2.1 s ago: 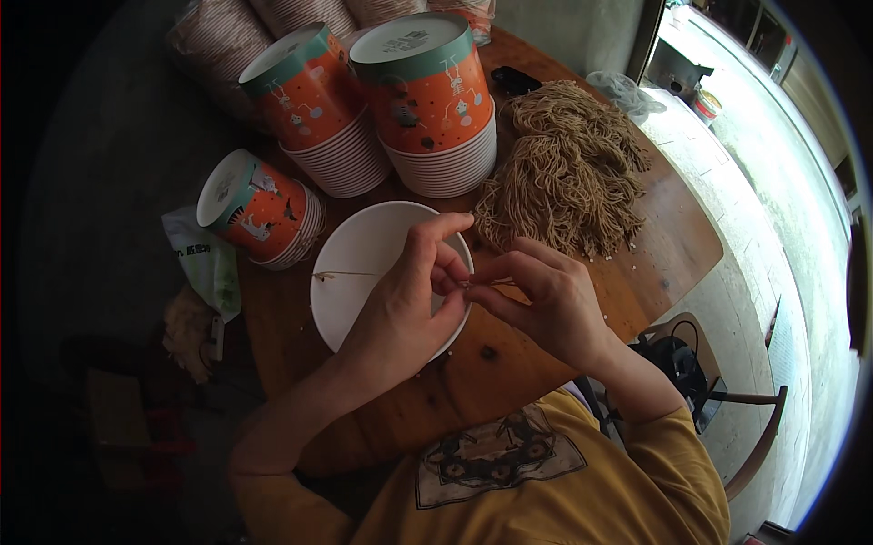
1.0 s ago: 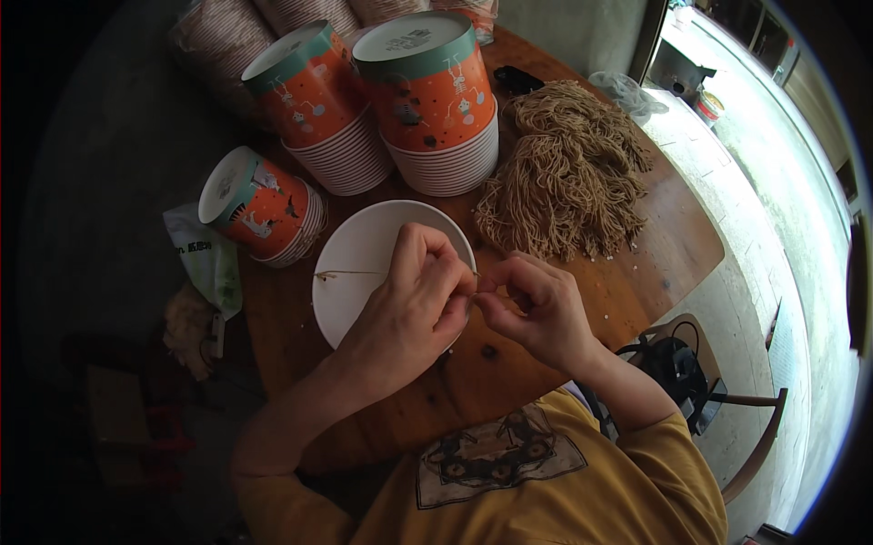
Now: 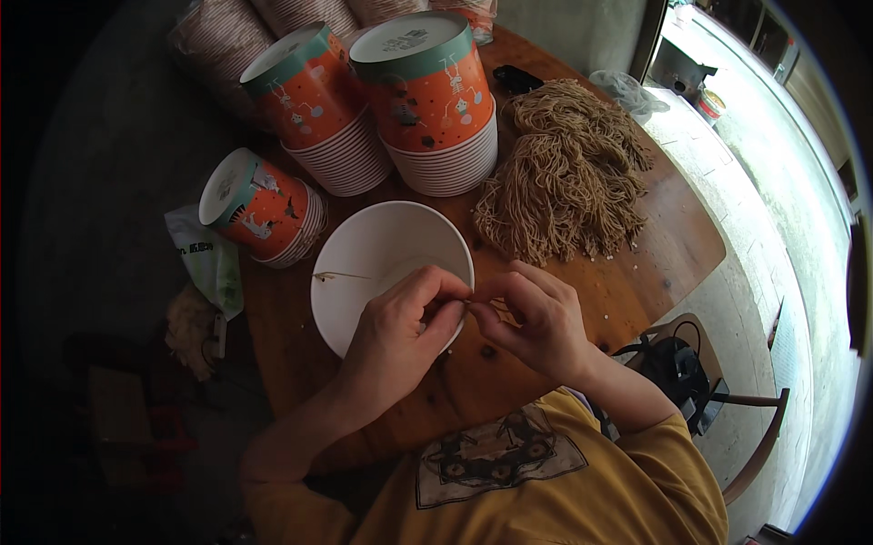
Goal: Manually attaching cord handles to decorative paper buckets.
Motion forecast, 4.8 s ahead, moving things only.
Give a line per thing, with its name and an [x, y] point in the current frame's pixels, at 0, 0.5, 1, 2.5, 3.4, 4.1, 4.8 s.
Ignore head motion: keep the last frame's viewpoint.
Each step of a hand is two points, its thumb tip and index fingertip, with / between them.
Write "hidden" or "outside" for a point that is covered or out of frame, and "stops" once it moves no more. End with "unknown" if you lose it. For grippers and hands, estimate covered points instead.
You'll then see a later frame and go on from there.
left hand: [457, 307]/[458, 291] [457, 308]/[458, 295] [459, 302]/[475, 280] [465, 294]/[460, 252] [464, 304]/[466, 250] [464, 305]/[469, 256] [467, 314]/[467, 273]
right hand: [479, 310]/[484, 296] [477, 313]/[484, 301] [479, 309]/[486, 296] [487, 304]/[487, 293] [486, 301]/[482, 297] [499, 287]/[487, 294] [490, 297]/[484, 297]

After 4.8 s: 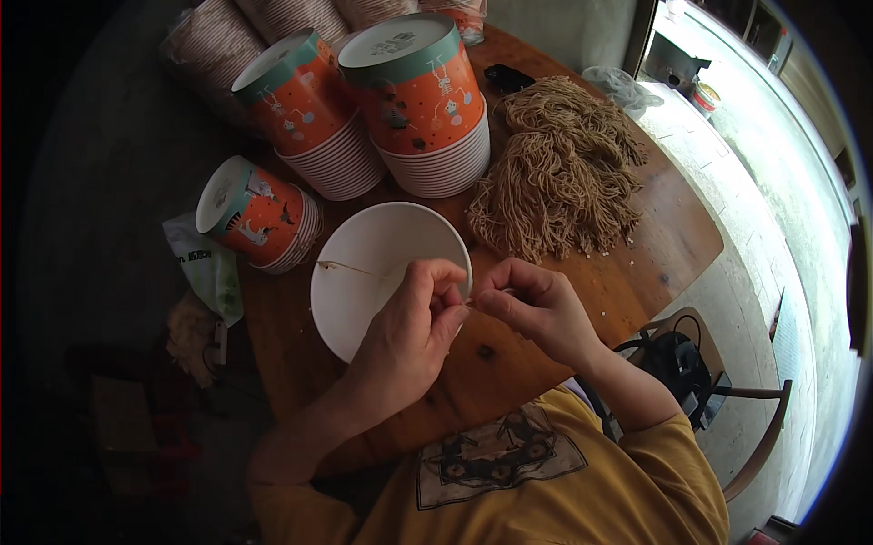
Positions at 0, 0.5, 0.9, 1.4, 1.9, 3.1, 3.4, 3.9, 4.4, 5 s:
orange paper bucket with cord handle: [386, 272] [385, 272] [386, 272] [387, 272] [385, 271] [394, 281] [383, 274] [394, 288] [286, 298] [240, 205]
tan cord handle: [468, 301] [463, 307] [464, 314] [468, 309] [470, 301] [473, 223] [446, 238] [462, 247] [324, 205] [308, 236]
left hand: [462, 314]/[460, 273] [450, 306]/[449, 298] [451, 315]/[449, 304] [461, 315]/[456, 300] [456, 304]/[460, 286] [464, 346]/[447, 333] [457, 333]/[442, 316] [476, 334]/[483, 294] [220, 217]/[228, 196] [202, 226]/[217, 208]
right hand: [484, 297]/[479, 297] [481, 304]/[479, 304] [491, 307]/[481, 301] [483, 324]/[493, 298] [493, 310]/[498, 302] [526, 262]/[514, 241] [505, 279]/[491, 264] [501, 328]/[484, 324] [377, 327]/[329, 225] [228, 153]/[241, 135]

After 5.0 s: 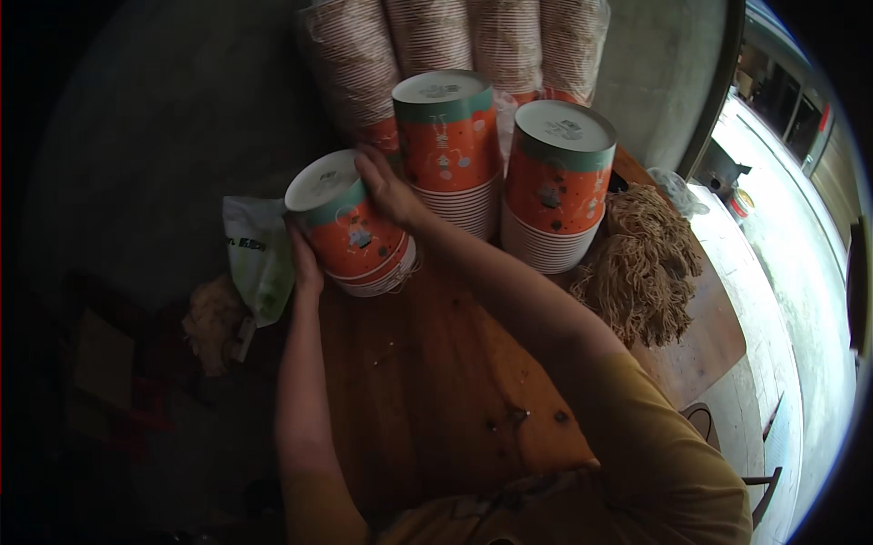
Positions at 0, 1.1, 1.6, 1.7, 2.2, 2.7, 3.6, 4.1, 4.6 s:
orange paper bucket with cord handle: [346, 218] [397, 229] stops
orange trick-or-treat paper bucket: [561, 166] [568, 150] [603, 105] [598, 107] [578, 78] [609, 134] [356, 191] [377, 183] [391, 173]
orange Halloween paper bucket: hidden [578, 228] [638, 207] [639, 210] [621, 189] [675, 290] [476, 378] stops
orange Halloween paper bucket: hidden hidden [584, 220] [585, 221] [564, 206] [553, 250] [463, 334] [537, 315] [590, 331]
left hand: [280, 221]/[296, 209] [535, 216]/[542, 212] [583, 173]/[573, 168] [574, 174]/[563, 169] [553, 141]/[537, 134] [511, 220]/[505, 173] [316, 296]/[337, 263] [321, 280]/[338, 249] [324, 253]/[336, 223]
right hand: [352, 161]/[358, 147] [534, 98]/[543, 82] [657, 42]/[645, 35] [690, 51]/[665, 40] [637, 138]/[598, 133] [655, 205]/[616, 171] [482, 318]/[484, 274] [585, 250]/[589, 232] [644, 303]/[646, 307]

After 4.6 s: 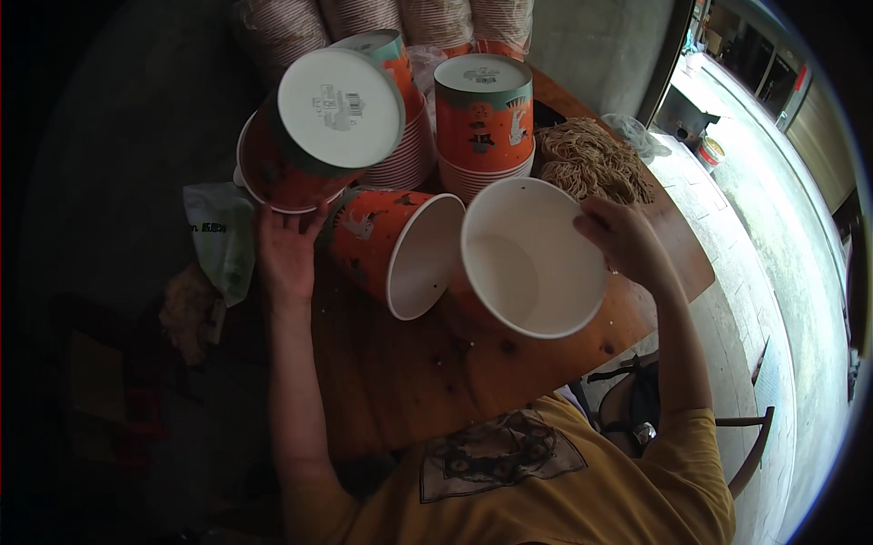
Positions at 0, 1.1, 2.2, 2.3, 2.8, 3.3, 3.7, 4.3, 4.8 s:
orange trick-or-treat paper bucket: [319, 131] [261, 327] [339, 338] [340, 338] [346, 317] [334, 338] [333, 326] [349, 327] [344, 327]
orange Halloween paper bucket: [396, 251] [380, 215] [376, 197] stops
orange Halloween paper bucket: [532, 259] [483, 258] stops
tan cord handle: hidden hidden hidden hidden hidden hidden hidden [395, 384] [370, 363]
left hand: [262, 208]/[272, 182] [237, 398]/[237, 375] [243, 370]/[246, 361] [247, 372]/[253, 365] [317, 364]/[316, 357] [275, 361]/[279, 353] [265, 312]/[280, 295] [311, 348]/[323, 323] [331, 358]/[339, 331]
right hand: [580, 221]/[585, 226] [406, 157]/[395, 148] [536, 198]/[533, 195] [570, 171]/[568, 165] [611, 209]/[605, 208] [574, 236]/[560, 217] [580, 224]/[571, 223] [415, 394]/[409, 392] [389, 364]/[391, 357]

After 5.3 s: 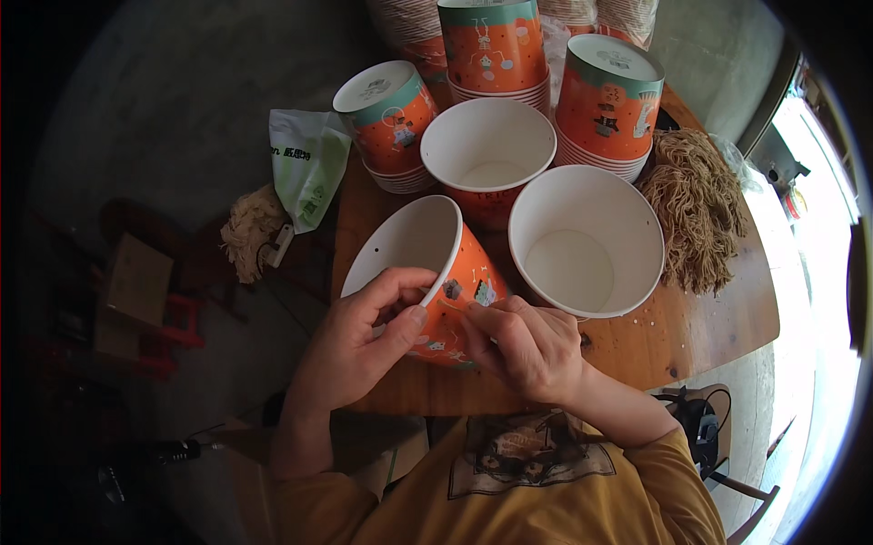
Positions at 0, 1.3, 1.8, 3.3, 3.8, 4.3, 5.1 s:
orange trick-or-treat paper bucket: [426, 275] [448, 282] [450, 299] [454, 312] [455, 316] [457, 322] [456, 326]
tan cord handle: [454, 305] [512, 327] [536, 325] [575, 341] [558, 351] [548, 366] [553, 369]
left hand: [421, 311]/[434, 281] [489, 318]/[492, 305] [540, 322]/[538, 302] [538, 343]/[541, 333] [541, 348]/[538, 341] [545, 355]/[544, 346] [539, 374]/[552, 343]
right hand: [481, 316]/[478, 309] [558, 351]/[554, 330] [570, 340]/[560, 319] [535, 381]/[553, 374] [573, 361]/[574, 326] [550, 379]/[562, 353] [562, 382]/[566, 353]

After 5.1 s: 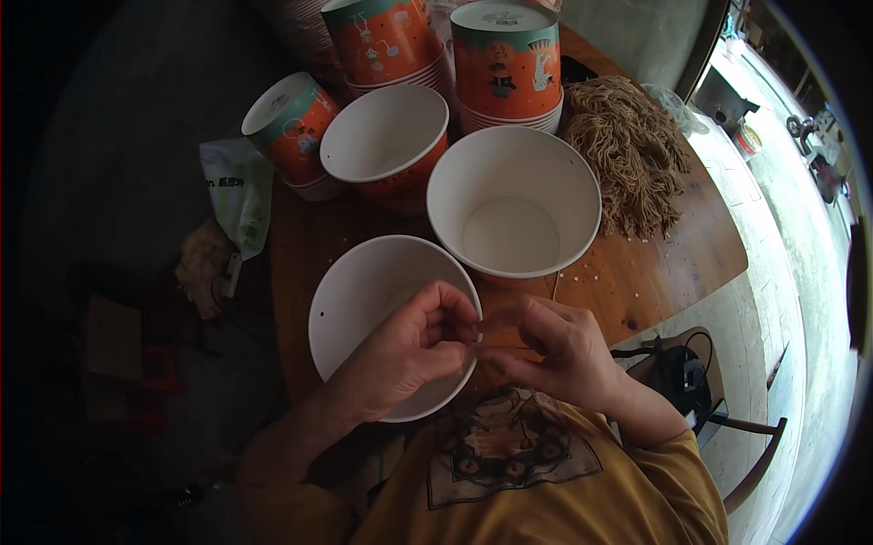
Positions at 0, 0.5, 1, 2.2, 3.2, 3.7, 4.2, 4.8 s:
tan cord handle: [479, 346] [488, 345] [518, 393] [483, 357] [485, 351] [488, 347] [481, 347] [493, 346]
left hand: [466, 354]/[474, 319] [476, 360]/[494, 305] [462, 350]/[496, 310] [467, 361]/[470, 345] [472, 348]/[466, 327] [472, 354]/[477, 338] [467, 347]/[460, 338] [461, 330]/[465, 334]
right hand: [492, 359]/[488, 328] [496, 356]/[503, 339] [491, 363]/[497, 348] [485, 367]/[498, 355] [491, 356]/[495, 344] [499, 337]/[485, 345] [499, 336]/[484, 340] [486, 359]/[491, 336]

